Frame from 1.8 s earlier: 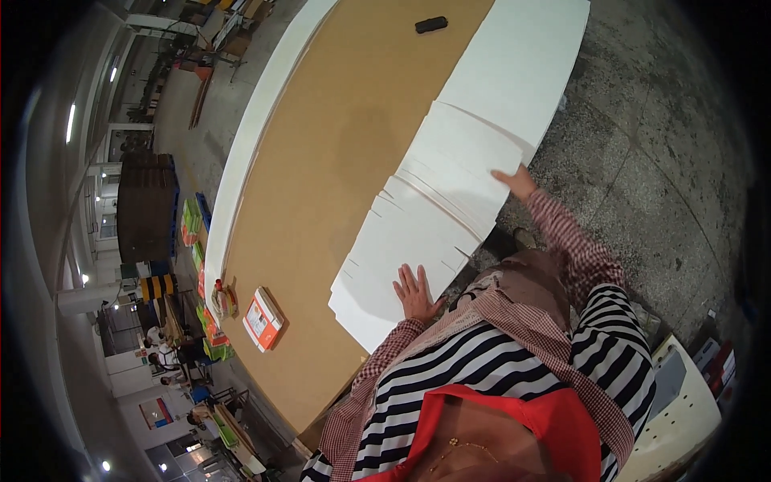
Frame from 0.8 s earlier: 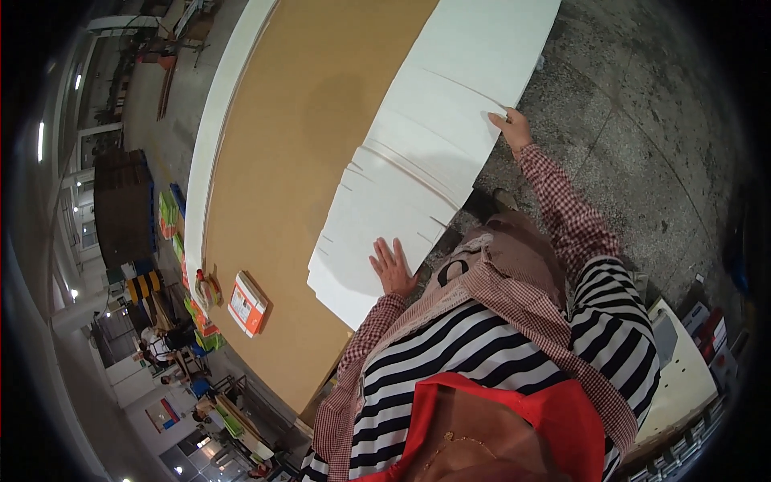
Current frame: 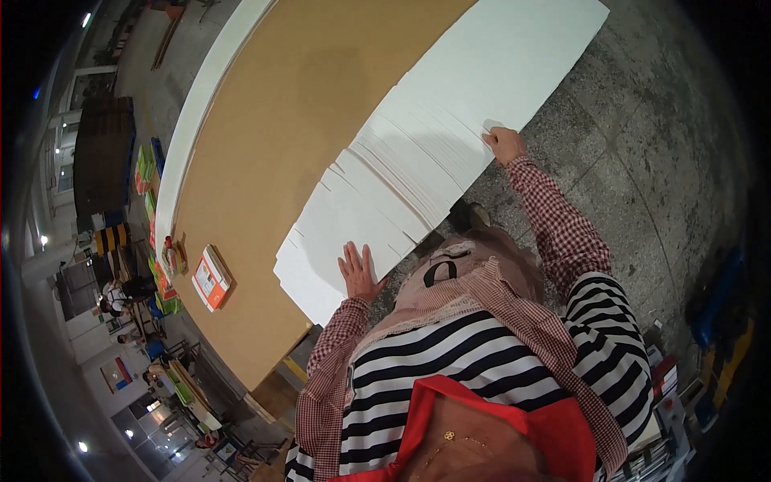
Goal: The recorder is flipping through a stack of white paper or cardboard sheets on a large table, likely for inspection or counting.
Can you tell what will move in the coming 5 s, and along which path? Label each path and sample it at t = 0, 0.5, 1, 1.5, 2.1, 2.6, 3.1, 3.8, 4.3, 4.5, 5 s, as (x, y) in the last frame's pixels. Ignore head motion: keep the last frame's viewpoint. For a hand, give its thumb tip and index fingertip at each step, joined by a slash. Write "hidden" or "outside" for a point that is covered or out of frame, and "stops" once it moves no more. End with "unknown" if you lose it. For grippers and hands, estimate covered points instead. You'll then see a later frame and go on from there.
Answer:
stack of white die-cut cardboard sheets: (379, 199) (371, 205) (365, 195) (367, 188) (366, 201) (369, 201) stops
left hand: (388, 281)/(364, 245) (400, 269)/(368, 239) (402, 263)/(367, 232) unknown
right hand: (486, 137)/(494, 145) (486, 135)/(492, 129) (477, 115)/(495, 115) (485, 125)/(494, 122) (480, 120)/(491, 122) (480, 127)/(497, 129) (491, 141)/(495, 134) (470, 150)/(476, 144) (457, 148)/(469, 152) (460, 150)/(472, 152) (470, 148)/(478, 148)

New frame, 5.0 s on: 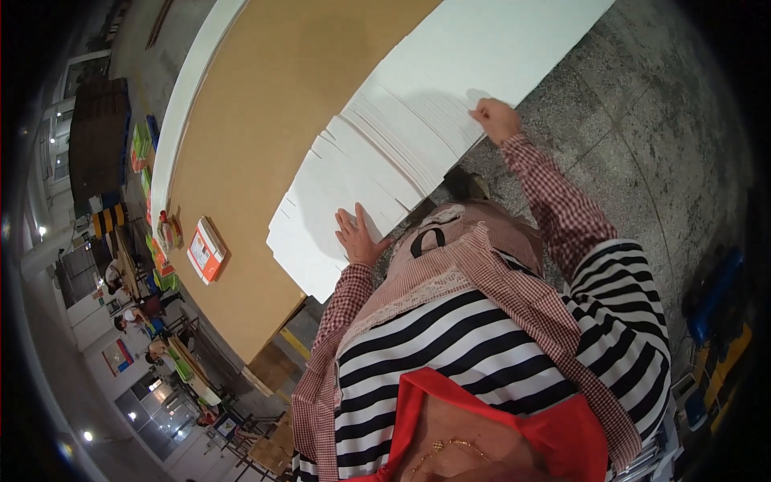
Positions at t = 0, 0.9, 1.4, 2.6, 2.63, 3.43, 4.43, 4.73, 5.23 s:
stack of white die-cut cardboard sheets: (367, 171) (368, 173) (363, 172) (363, 165) (362, 167) (356, 168) (352, 179) (357, 178) (367, 172)
right hand: (472, 114)/(480, 114) (473, 108)/(486, 111) (487, 104)/(492, 103) (463, 116)/(461, 96) (462, 118)/(460, 100) (456, 130)/(469, 132) (448, 135)/(455, 131) (456, 133)/(457, 128) (469, 131)/(469, 120)

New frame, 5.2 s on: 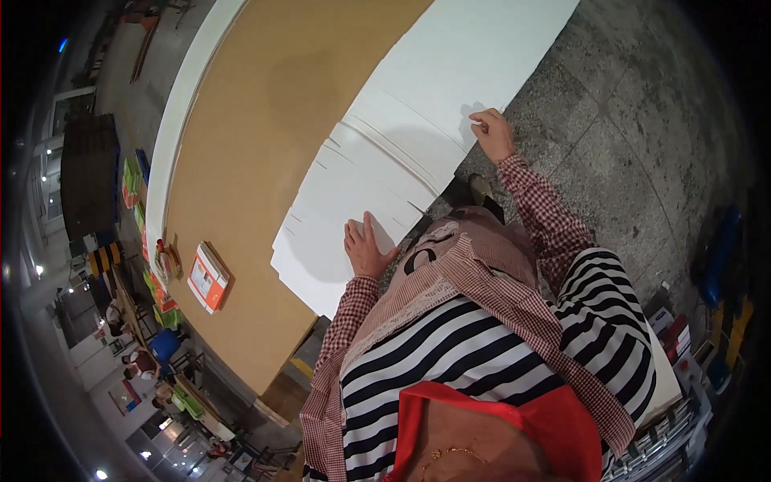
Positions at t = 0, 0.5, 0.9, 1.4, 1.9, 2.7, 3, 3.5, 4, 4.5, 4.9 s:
right hand: (474, 127)/(473, 117) (464, 127)/(469, 118) (456, 123)/(465, 124) (462, 125)/(468, 121) (454, 123)/(464, 122) (445, 125)/(459, 125) (434, 129)/(443, 122) (454, 130)/(459, 128) (453, 134)/(456, 124) (450, 138)/(453, 123) (459, 133)/(461, 126)

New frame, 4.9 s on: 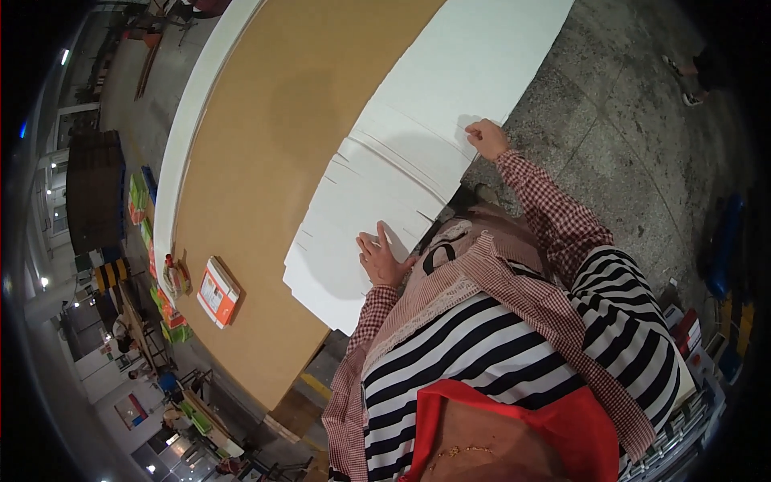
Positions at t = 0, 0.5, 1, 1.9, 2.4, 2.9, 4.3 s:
stack of white die-cut cardboard sheets: (383, 193) (375, 194) (366, 200) (366, 200) (371, 201) (368, 197) (369, 204)
left hand: (410, 260)/(378, 224) (412, 261)/(378, 227) (413, 257)/(381, 226) (415, 253)/(382, 223) (414, 251)/(381, 223) (415, 252)/(380, 224) (402, 247)/(361, 228)
right hand: (467, 139)/(469, 132) (451, 137)/(463, 137) (457, 131)/(466, 133) (459, 138)/(469, 137) (451, 137)/(464, 134) (452, 136)/(465, 135) (456, 128)/(457, 104)

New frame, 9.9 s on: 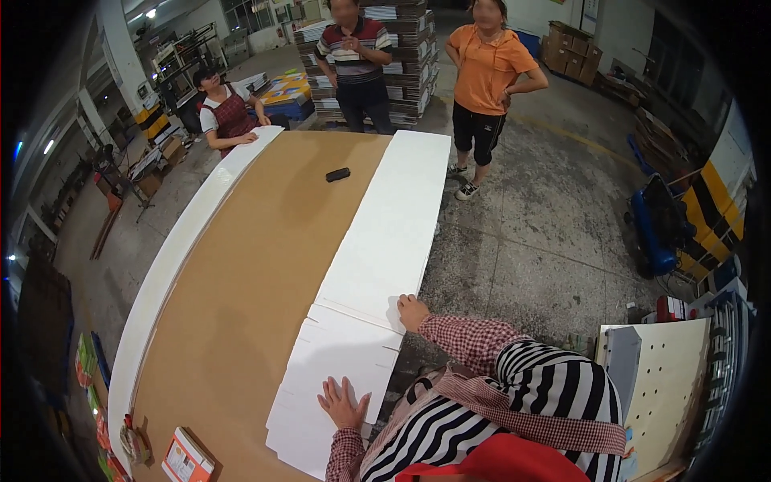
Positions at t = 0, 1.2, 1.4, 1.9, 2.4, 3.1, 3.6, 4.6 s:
left hand: (370, 396)/(343, 380) (370, 396)/(346, 380) (370, 396)/(346, 380) (385, 409)/(346, 389) (378, 423)/(345, 396) unknown
right hand: (403, 319)/(401, 304) (409, 302)/(406, 295) (404, 299)/(403, 293) (386, 306)/(394, 305) stops

